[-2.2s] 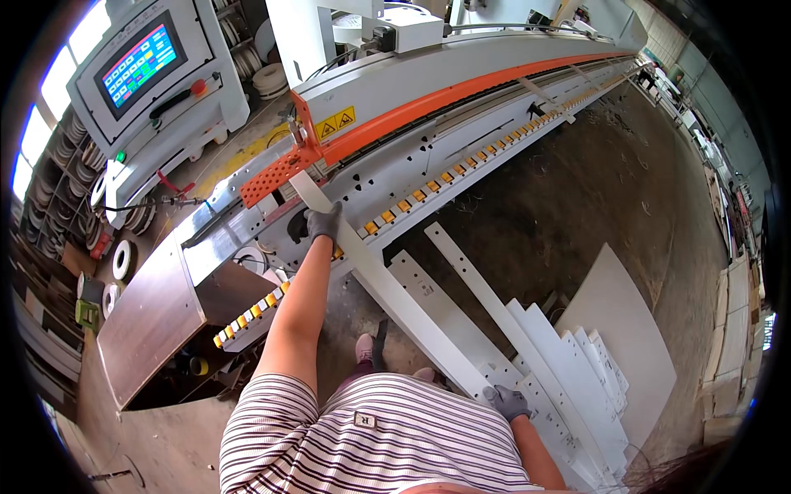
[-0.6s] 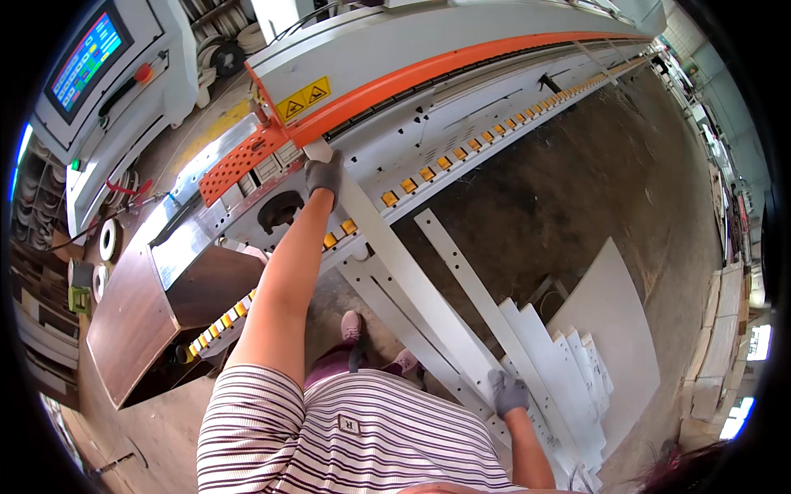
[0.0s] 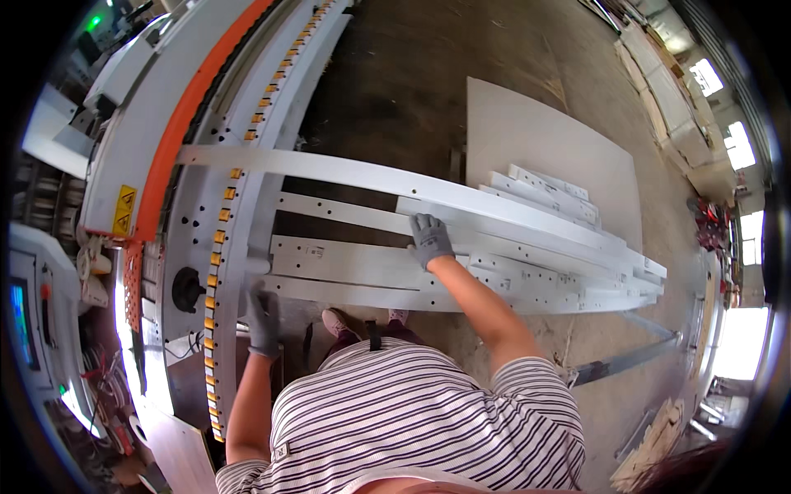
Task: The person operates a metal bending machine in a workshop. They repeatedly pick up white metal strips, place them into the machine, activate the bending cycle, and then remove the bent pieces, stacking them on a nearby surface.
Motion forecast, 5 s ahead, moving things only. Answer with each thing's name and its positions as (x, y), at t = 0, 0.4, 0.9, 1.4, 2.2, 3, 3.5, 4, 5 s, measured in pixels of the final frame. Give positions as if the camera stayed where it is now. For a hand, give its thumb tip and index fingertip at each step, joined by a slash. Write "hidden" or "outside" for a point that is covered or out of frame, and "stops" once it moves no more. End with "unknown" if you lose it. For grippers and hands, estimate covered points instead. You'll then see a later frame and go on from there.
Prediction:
long narrow white strip: (433, 227) (435, 247) (474, 285) (352, 325) (314, 308) (311, 304) (321, 263) outside outside
left hand: (269, 295)/(260, 281) (270, 322)/(266, 312) (226, 267)/(239, 259) (182, 298)/(178, 302) (183, 262)/(185, 278) (183, 264)/(187, 280) (188, 233)/(190, 248) (215, 249)/(203, 241) (350, 303)/(345, 285)
right hand: (412, 243)/(412, 223) (427, 256)/(425, 235) (414, 298)/(404, 275) (473, 317)/(480, 297) (441, 327)/(463, 307) (467, 316)/(471, 308) (460, 283)/(471, 278) (432, 289)/(430, 279) (303, 309)/(294, 267)

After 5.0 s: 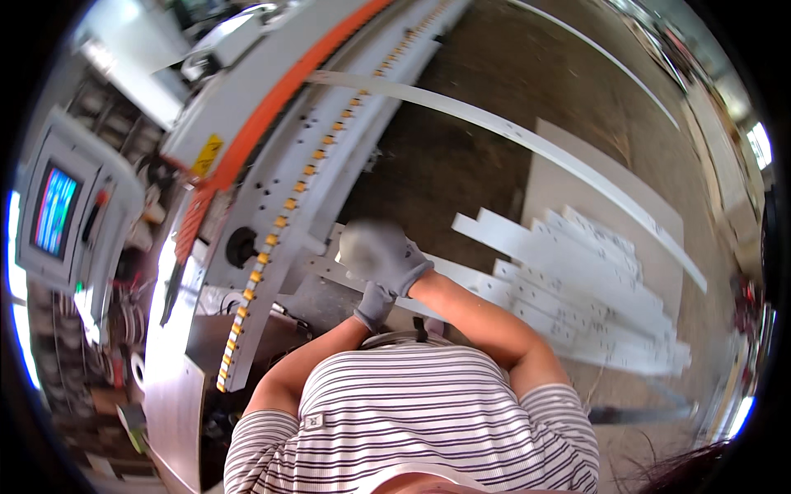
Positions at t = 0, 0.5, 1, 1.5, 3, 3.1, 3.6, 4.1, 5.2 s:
medium white drilled strip: (361, 256) (275, 255) (256, 248) (263, 237) (361, 101) stops
shortest white drilled strip: hidden hidden hidden hidden (563, 312) (563, 314) (550, 321) (386, 237) (205, 237)
left hand: (401, 284)/(401, 268) (242, 232)/(249, 233) (230, 230)/(245, 230) (236, 221)/(247, 231) (327, 289)/(329, 280) (332, 291)/(334, 281) (337, 298)/(338, 291) (391, 256)/(400, 243) (222, 235)/(236, 228)
right hand: (359, 272)/(363, 235) (344, 277)/(352, 268) (319, 266)/(328, 268) (324, 257)/(332, 258) (515, 309)/(516, 301) (512, 310)/(513, 301) (503, 312)/(510, 295) (386, 196)/(407, 187) (426, 266)/(427, 270)

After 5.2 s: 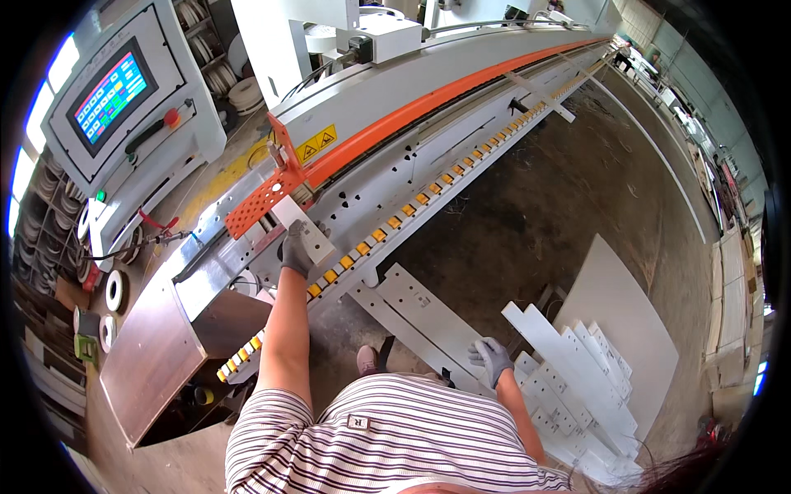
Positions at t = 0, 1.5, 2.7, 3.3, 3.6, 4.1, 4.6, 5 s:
shortest white drilled strip: (303, 230) (518, 79) (518, 79) (518, 79) (518, 79) (518, 79) (518, 79) hidden
short white drilled strip: hidden (554, 399) (305, 261) (327, 234) (360, 215) (522, 111) stops
left hand: (294, 220)/(310, 221) (374, 322)/(377, 309) (292, 235)/(303, 233) (312, 209)/(320, 211) (333, 188)/(343, 188) (345, 231)/(341, 220) (347, 336)/(348, 325) (353, 341)/(353, 333)
right hand: (476, 342)/(474, 344) (522, 377)/(528, 364) (461, 340)/(458, 336) (467, 345)/(465, 343) (480, 362)/(480, 360) (519, 380)/(530, 373) (520, 334)/(523, 319) (511, 324)/(513, 319)

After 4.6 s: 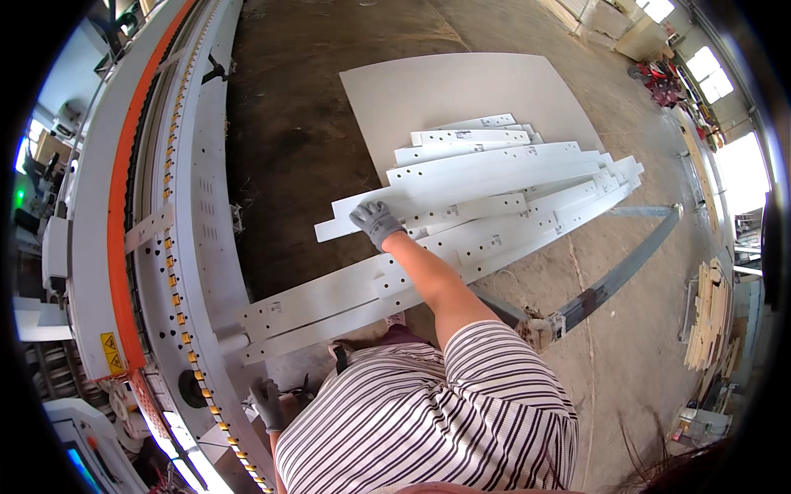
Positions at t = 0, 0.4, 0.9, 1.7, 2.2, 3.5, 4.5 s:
long white labelled strip: (451, 180) (462, 182) (467, 242) (288, 347) (258, 367) (228, 310) (119, 158)
long white labelled strip: (420, 201) (420, 201) (420, 201) (420, 201) (420, 201) (420, 201) (461, 180)
left hand: (269, 386)/(262, 379) (276, 384)/(271, 378) (301, 343)/(294, 330) (182, 368)/(188, 363) (178, 363)/(190, 356) (159, 323)/(168, 322) (269, 379)/(267, 373)
right hand: (370, 227)/(357, 215) (352, 231)/(350, 224) (345, 298)/(338, 289) (358, 311)/(374, 293) (324, 340)/(344, 327) (304, 275)/(307, 264) (374, 237)/(363, 214)

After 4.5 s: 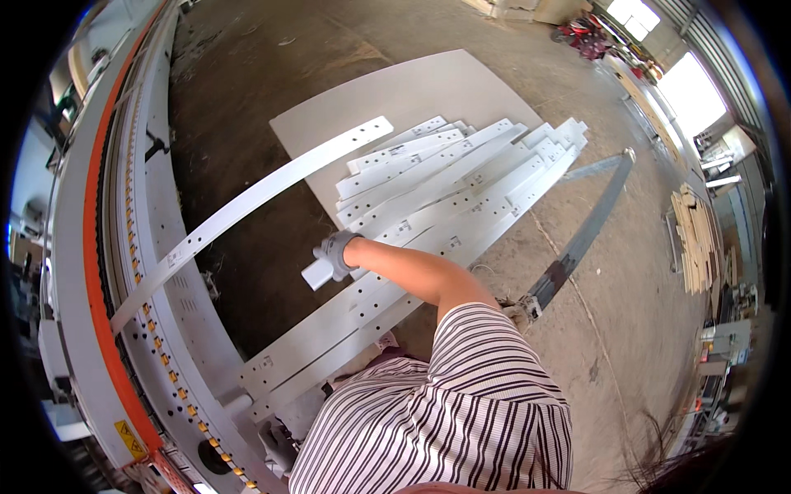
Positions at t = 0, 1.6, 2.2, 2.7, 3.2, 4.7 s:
long white labelled strip: (414, 200) (271, 409) (269, 409) (262, 370) (141, 105) (141, 105)
left hand: (273, 429)/(271, 423) (194, 441)/(200, 430) (192, 444)/(206, 440) (176, 419)/(188, 416) (182, 424)/(176, 417) (250, 411)/(243, 405)
right hand: (339, 276)/(324, 256) (308, 391)/(323, 371) (301, 394)/(317, 376) (278, 360)/(293, 346) (312, 338)/(301, 332) (246, 406)/(224, 384)

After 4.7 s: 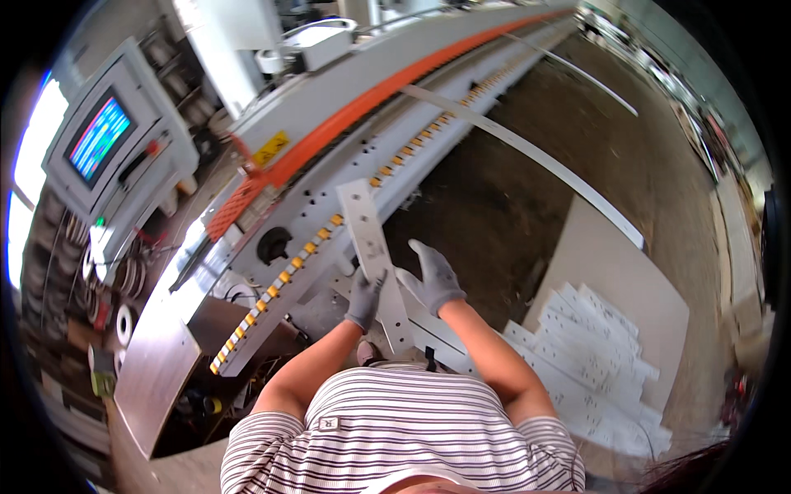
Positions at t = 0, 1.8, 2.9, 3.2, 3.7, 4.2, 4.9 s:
short white drilled strip: (374, 262) (346, 206) (423, 111) stops
white labelled strip with holes: hidden hidden (513, 327) (479, 328) (358, 290) (328, 281) (342, 259)
left hand: (381, 272)/(379, 263) (326, 189)/(319, 195) (432, 306)/(434, 302) (398, 294)/(400, 294) (268, 236)/(274, 238) (268, 227)/(282, 234) (276, 215)/(286, 228)
right hand: (403, 271)/(418, 246) (447, 336)/(453, 331) (463, 323)/(466, 302) (469, 343)/(474, 315) (441, 347)/(453, 320) (392, 343)/(410, 323) (406, 323)/(423, 301)

